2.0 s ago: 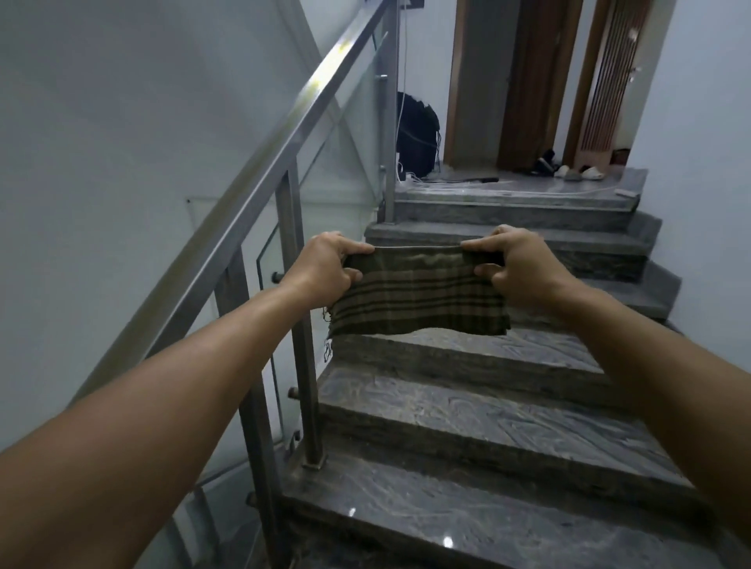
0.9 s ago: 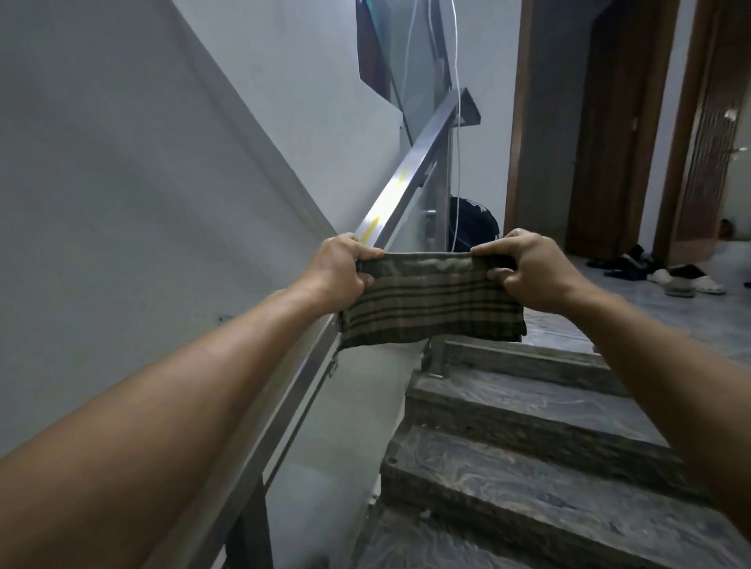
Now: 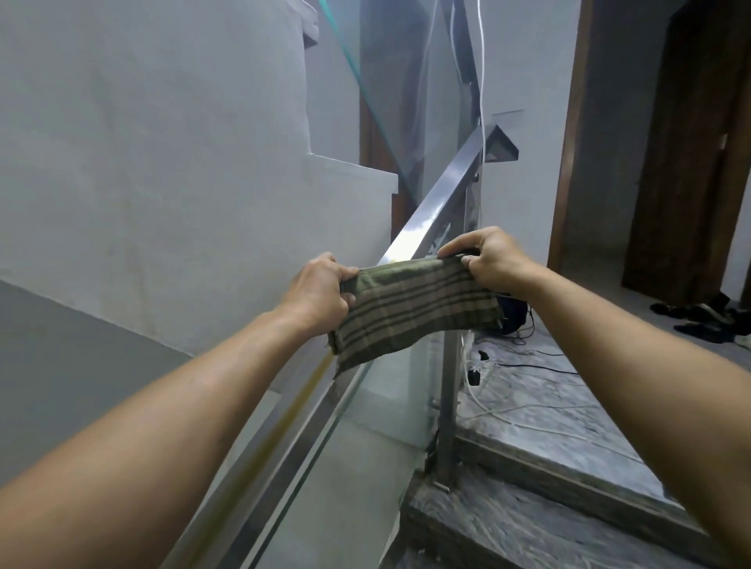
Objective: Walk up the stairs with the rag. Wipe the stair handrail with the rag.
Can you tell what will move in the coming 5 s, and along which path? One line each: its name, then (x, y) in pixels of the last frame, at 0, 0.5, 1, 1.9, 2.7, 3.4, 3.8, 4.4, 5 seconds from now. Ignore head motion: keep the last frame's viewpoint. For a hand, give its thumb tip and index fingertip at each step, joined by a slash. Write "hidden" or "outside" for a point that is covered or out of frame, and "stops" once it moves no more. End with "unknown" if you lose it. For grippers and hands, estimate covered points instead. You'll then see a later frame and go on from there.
green plaid rag: (413, 305) (404, 266) (406, 260) (345, 354) outside hidden hidden hidden hidden
left hand: (351, 292)/(360, 275) (360, 276)/(360, 278) (403, 280)/(391, 251) (337, 389)/(316, 347) outside unknown
right hand: (463, 256)/(439, 257) (439, 217)/(414, 222) (420, 228)/(411, 230) (362, 329)/(340, 298) outside/(146, 556) unknown

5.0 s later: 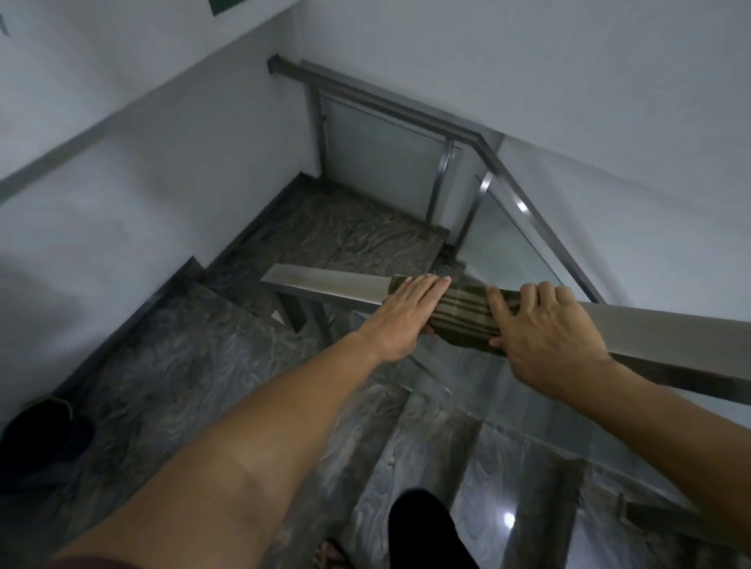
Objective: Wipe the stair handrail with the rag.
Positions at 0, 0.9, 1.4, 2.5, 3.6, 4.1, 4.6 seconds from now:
green plaid rag: (465, 314) (297, 281) (290, 281) (278, 278) (288, 301) (300, 291) (307, 288)
left hand: (427, 322)/(443, 274) (284, 289)/(294, 259) (282, 288)/(289, 257) (277, 276)/(293, 280) (298, 290)/(294, 301) (298, 280)/(312, 293) (313, 282)/(325, 294)
right hand: (488, 332)/(493, 279) (297, 288)/(304, 257) (288, 285)/(309, 260) (269, 281)/(278, 278) (276, 308)/(282, 311) (292, 290)/(301, 302) (298, 284)/(301, 299)

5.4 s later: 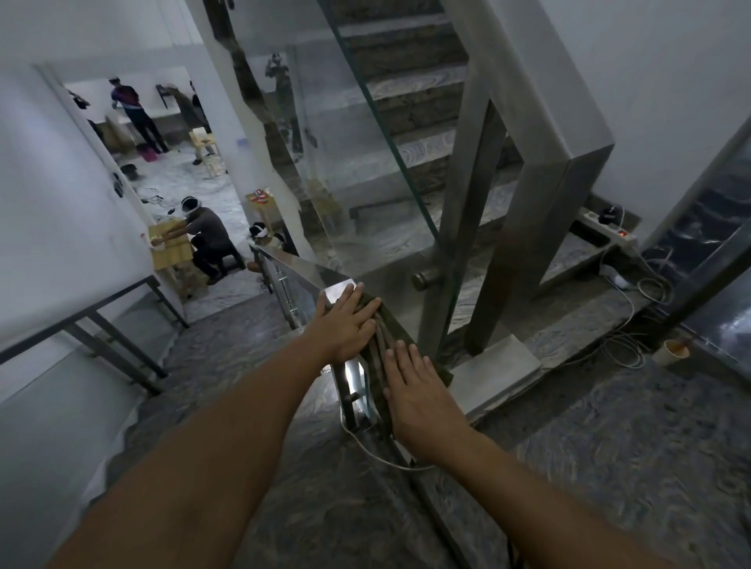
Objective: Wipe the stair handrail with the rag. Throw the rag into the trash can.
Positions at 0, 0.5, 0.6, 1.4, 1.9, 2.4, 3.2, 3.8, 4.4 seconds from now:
green plaid rag: (383, 343) (364, 320) (360, 315) (385, 368) (447, 400) (502, 381) (745, 352) outside outside
left hand: (372, 316)/(377, 295) (361, 295)/(364, 278) (356, 290)/(358, 278) (367, 341)/(354, 311) (427, 412)/(403, 370) (470, 447)/(470, 396) (691, 327)/(689, 328) outside outside
right hand: (378, 386)/(389, 342) (365, 358)/(373, 315) (359, 356)/(369, 309) (401, 410)/(392, 364) (490, 415)/(466, 379) (548, 385)/(522, 361) outside outside outside

